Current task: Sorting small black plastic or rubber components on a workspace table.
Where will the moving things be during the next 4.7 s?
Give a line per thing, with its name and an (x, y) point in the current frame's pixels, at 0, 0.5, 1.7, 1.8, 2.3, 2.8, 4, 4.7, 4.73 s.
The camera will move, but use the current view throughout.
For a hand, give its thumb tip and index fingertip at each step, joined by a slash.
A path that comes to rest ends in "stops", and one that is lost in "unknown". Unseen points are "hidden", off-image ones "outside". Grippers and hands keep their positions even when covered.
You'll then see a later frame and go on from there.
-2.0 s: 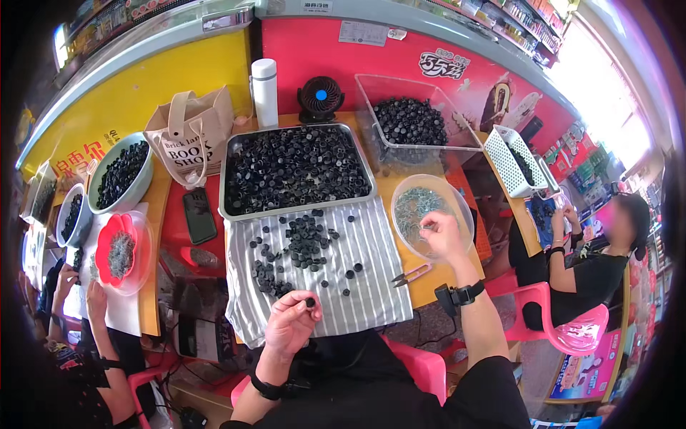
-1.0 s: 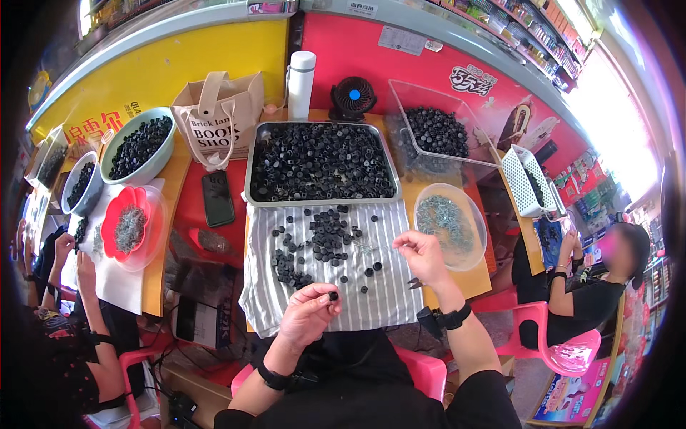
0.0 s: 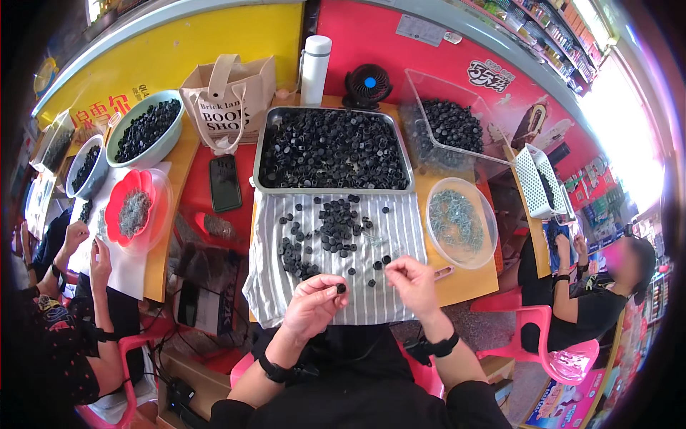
small black round cap: (371, 283) (371, 283) hidden hidden (376, 291) (368, 297) (350, 298) hidden hidden
right hand: (388, 273)/(386, 272) (381, 282)/(379, 280) (375, 291)/(371, 283) (375, 289)/(371, 280) (380, 298)/(380, 287) (370, 303)/(373, 297) (350, 302)/(356, 300) (353, 312)/(351, 302) (353, 313)/(350, 302)

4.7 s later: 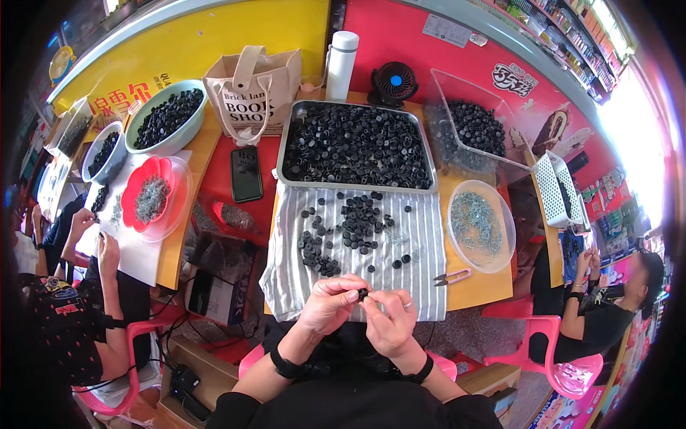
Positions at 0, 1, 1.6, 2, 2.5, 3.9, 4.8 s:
right hand: (370, 310)/(369, 300) (364, 306)/(372, 302) (363, 306)/(370, 301) (364, 305)/(371, 301) (363, 303)/(370, 300) (358, 299)/(368, 295) (421, 278)/(422, 267)

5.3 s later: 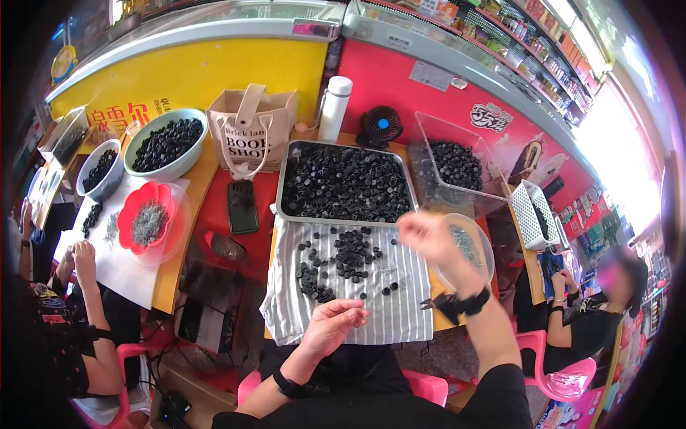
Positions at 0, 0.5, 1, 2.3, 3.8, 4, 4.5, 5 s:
small black round cap: hidden hidden hidden (364, 316) (372, 320) (372, 322) (376, 330) (408, 311)
right hand: (408, 232)/(406, 221) (372, 270)/(371, 265) (395, 292)/(395, 287) (402, 297)/(401, 294) (383, 320)/(384, 318) (381, 321)/(382, 320) (386, 328)/(384, 320) (412, 312)/(412, 308)

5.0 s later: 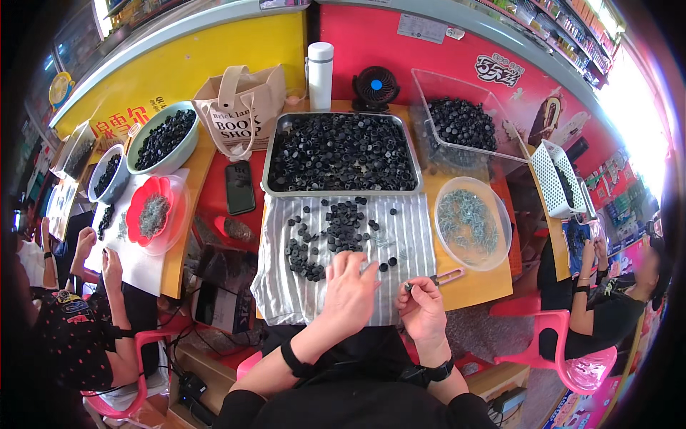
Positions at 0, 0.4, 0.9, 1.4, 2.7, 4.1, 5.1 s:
small black round cap: (408, 287) (412, 287) (396, 295) (374, 297) hidden hidden hidden
small black round cap: (384, 267) (380, 274) (374, 284) (367, 293) (365, 300) stops
left hand: (374, 285)/(377, 266) (379, 298)/(385, 284) (367, 286)/(376, 275) (355, 291)/(364, 282) (355, 300)/(363, 292) (355, 299)/(364, 295) (352, 295)/(361, 294)
right hand: (413, 289)/(413, 284) (419, 287)/(417, 284) (397, 300)/(401, 292) (373, 302)/(381, 297) (367, 308)/(370, 306) (362, 310)/(373, 306) (360, 304)/(369, 296)

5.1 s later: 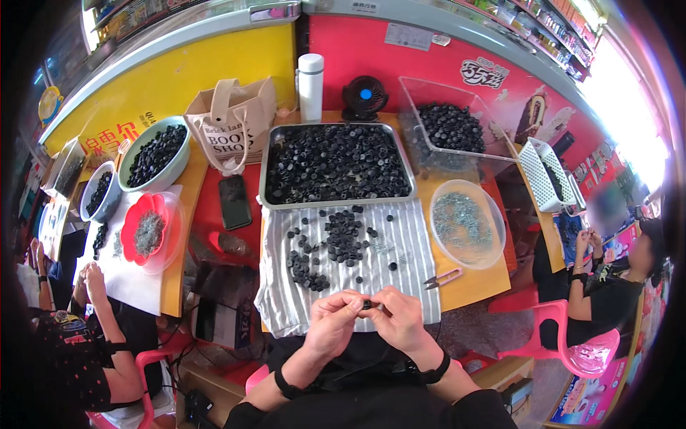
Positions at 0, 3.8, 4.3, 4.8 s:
right hand: (365, 311)/(373, 302) (574, 269)/(611, 168) (577, 327)/(616, 241) (472, 272)/(486, 222)

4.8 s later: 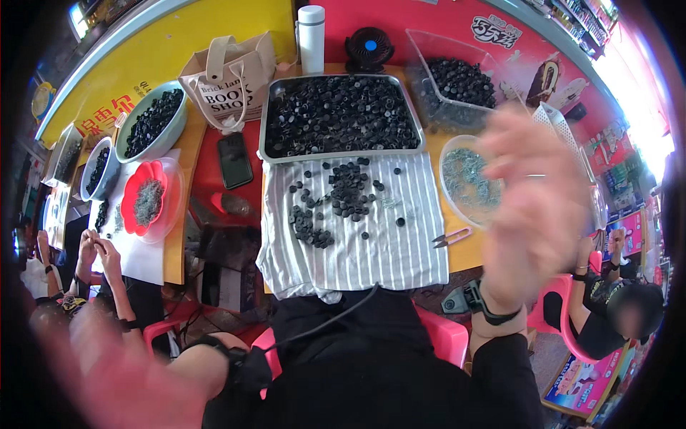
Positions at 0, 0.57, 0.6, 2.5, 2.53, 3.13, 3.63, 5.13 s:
small black round cap: hidden hidden hidden (357, 252) (359, 252) (362, 254) (364, 258) (423, 243)
right hand: (495, 224)/(511, 169) (368, 218)/(372, 214) (368, 219)/(373, 215) (405, 214)/(406, 213) (404, 218)/(404, 216) (373, 258)/(373, 257) (373, 264)/(370, 254) (423, 250)/(427, 242)

